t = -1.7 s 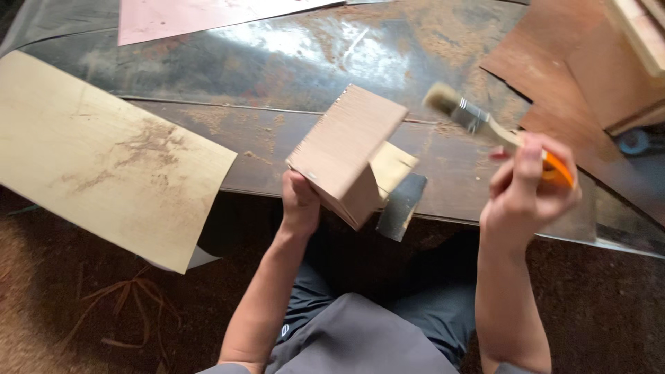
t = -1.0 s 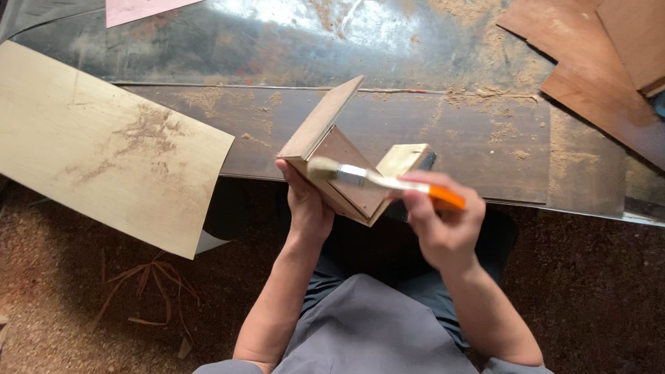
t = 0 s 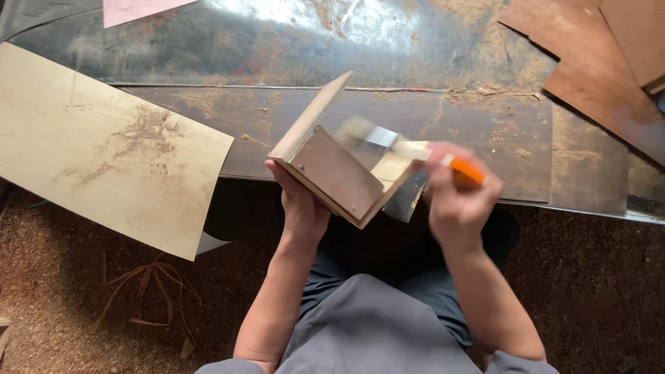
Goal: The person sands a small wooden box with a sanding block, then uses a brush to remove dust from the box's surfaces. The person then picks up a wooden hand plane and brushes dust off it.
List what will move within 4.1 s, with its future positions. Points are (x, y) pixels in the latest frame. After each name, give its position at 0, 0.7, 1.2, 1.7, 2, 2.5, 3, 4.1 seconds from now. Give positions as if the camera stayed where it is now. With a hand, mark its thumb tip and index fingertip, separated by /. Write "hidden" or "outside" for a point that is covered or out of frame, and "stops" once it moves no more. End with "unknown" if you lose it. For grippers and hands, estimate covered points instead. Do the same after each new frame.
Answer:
small wooden box: (335, 171) (331, 162) (328, 162) (326, 163) (323, 160) (321, 160) (314, 160) (324, 144)
paintbrush with orange-tipped handle: (407, 149) (387, 212) (394, 210) (433, 177) (404, 222) (406, 221) (436, 197) (433, 185)
left hand: (268, 169)/(312, 144) (265, 165)/(302, 141) (264, 164)/(299, 140) (260, 164)/(299, 137) (259, 161)/(296, 134) (258, 160)/(294, 135) (252, 160)/(288, 130) (268, 154)/(309, 132)
right hand: (436, 159)/(427, 153) (422, 214)/(411, 207) (423, 213)/(414, 206) (462, 187)/(455, 180) (434, 223)/(425, 216) (438, 232)/(428, 224) (462, 211)/(454, 212) (464, 210)/(475, 202)

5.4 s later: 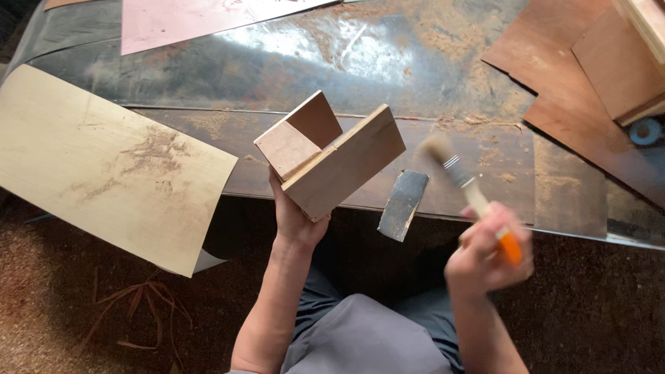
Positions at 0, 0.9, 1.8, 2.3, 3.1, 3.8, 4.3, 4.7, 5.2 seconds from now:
small wooden box: (322, 158) (324, 158) (327, 158) (322, 156) (303, 167) (301, 155) (305, 154) (314, 158) (315, 159)
paintbrush with orange-tipped handle: (473, 193) (422, 203) (368, 245) (356, 257) (356, 271) (406, 211) (421, 198) (392, 220) (406, 207)
left hand: (268, 168)/(304, 148) (270, 170)/(305, 152) (273, 171)/(310, 150) (267, 170)/(303, 147) (263, 165)/(296, 132) (249, 167)/(287, 131) (263, 169)/(297, 137) (276, 166)/(305, 142) (279, 169)/(307, 144)
right hand: (486, 219)/(485, 214) (438, 229)/(437, 228) (391, 267)/(411, 259) (384, 271)/(395, 259) (370, 288)/(374, 279) (428, 226)/(425, 223) (422, 217)/(441, 211) (402, 227)/(420, 227) (429, 217)/(429, 207)

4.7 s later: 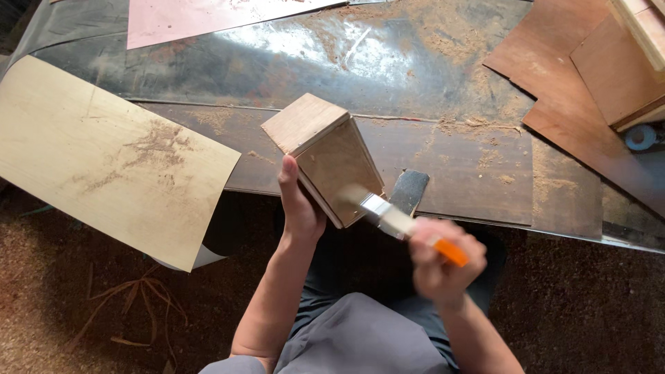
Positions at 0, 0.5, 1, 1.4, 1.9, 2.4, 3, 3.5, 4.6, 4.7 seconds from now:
small wooden box: (324, 158) (325, 159) (326, 159) (335, 158) (335, 157) (338, 159) (334, 160) stops
paintbrush with orange-tipped handle: (400, 221) (416, 209) (417, 206) (386, 237) (386, 227) (395, 213) (438, 178) (446, 167) (440, 192) (396, 221)
left hand: (288, 163)/(314, 143) (291, 167)/(316, 144) (293, 167)/(319, 144) (300, 166)/(327, 145) (301, 166)/(329, 144) (305, 169)/(330, 144) (288, 161)/(322, 139) stops
right hand: (411, 229)/(429, 229) (438, 220)/(438, 210) (438, 223)/(434, 216) (412, 254)/(412, 239) (416, 243)/(421, 231) (422, 232)/(416, 223) (453, 202)/(451, 187) (459, 195)/(459, 179) (450, 222)/(455, 196) (421, 258)/(433, 232)

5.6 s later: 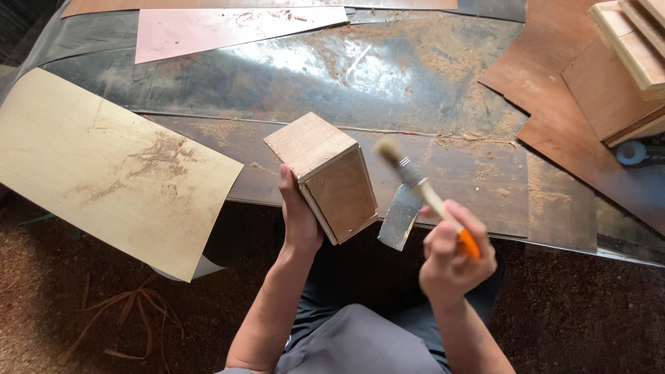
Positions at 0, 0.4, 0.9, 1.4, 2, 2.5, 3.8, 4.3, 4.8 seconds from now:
small wooden box: (324, 175) (323, 173) (298, 158) (306, 155) (321, 160) (324, 163) (331, 169) stops
paintbrush with orange-tipped handle: (429, 196) (426, 195) (434, 196) (373, 251) (440, 200) (444, 206) (441, 190) (427, 202) (397, 216)
left hand: (281, 170)/(314, 154) (281, 170)/(315, 153) (290, 177)/(305, 174) (278, 202)/(322, 189) (306, 245)/(336, 174) (299, 246)/(336, 178) (313, 255)/(344, 186) (317, 255)/(345, 183) (320, 258)/(346, 187)
right hand: (448, 224)/(449, 203) (440, 219)/(445, 201) (450, 216)/(453, 197) (398, 266)/(392, 247) (456, 217)/(457, 201) (462, 227)/(462, 207) (457, 216)/(456, 197) (451, 233)/(442, 214) (420, 247)/(414, 236)

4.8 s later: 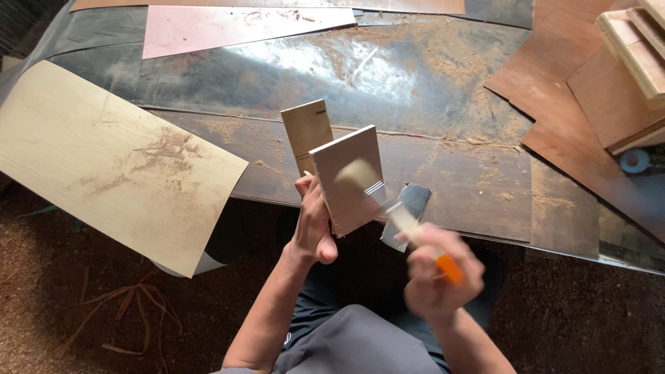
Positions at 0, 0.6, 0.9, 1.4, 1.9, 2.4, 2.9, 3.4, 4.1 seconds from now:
small wooden box: (337, 172) (341, 176) (340, 175) (347, 175) (362, 168) (382, 187) (372, 188) stops
paintbrush with orange-tipped handle: (402, 218) (390, 212) (409, 213) (461, 164) (419, 183) (432, 195) (414, 188) (400, 187) (475, 162)
left hand: (324, 259)/(349, 189) (341, 259)/(353, 192) (349, 255)/(352, 189) (371, 230)/(364, 199) (372, 231)/(366, 217) (367, 257)/(370, 230) (356, 251)/(356, 213) stops
right hand: (425, 249)/(418, 238) (421, 241)/(432, 219) (436, 246)/(434, 223) (458, 209)/(460, 189) (429, 219)/(432, 208) (444, 202)/(447, 190) (430, 198)/(433, 185) (413, 199)/(415, 187) (469, 174)/(476, 165)

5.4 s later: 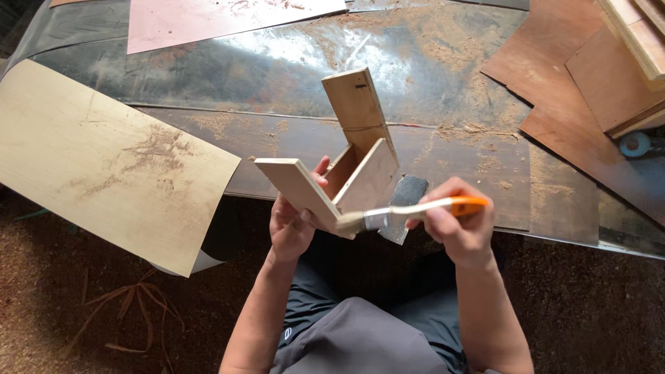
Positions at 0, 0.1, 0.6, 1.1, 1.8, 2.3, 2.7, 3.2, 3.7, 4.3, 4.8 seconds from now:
small wooden box: (338, 171) (334, 172) (329, 166) (331, 167) (335, 166) (337, 165) (336, 163) (331, 156) (322, 153) stops
paintbrush with orange-tipped handle: (414, 212) (429, 181) (413, 196) (408, 204) (462, 164) (459, 164) (458, 167) (449, 177) (442, 174) (447, 191) (456, 188)
left hand: (307, 212)/(309, 183) (303, 211)/(305, 184) (293, 199)/(296, 178) (291, 199)/(298, 183) (293, 198)/(302, 181) (295, 196)/(303, 177) (295, 197)/(305, 180) (288, 190)/(300, 167) (278, 182)/(300, 159) stops
right hand: (437, 208)/(432, 206) (449, 181)/(446, 181) (433, 204)/(431, 201) (433, 210)/(431, 208) (473, 171)/(472, 174) (472, 176)/(474, 175) (471, 175)/(474, 176) (463, 194)/(465, 194) (453, 194)/(458, 184) (456, 201)/(451, 184) (459, 201)/(458, 180)

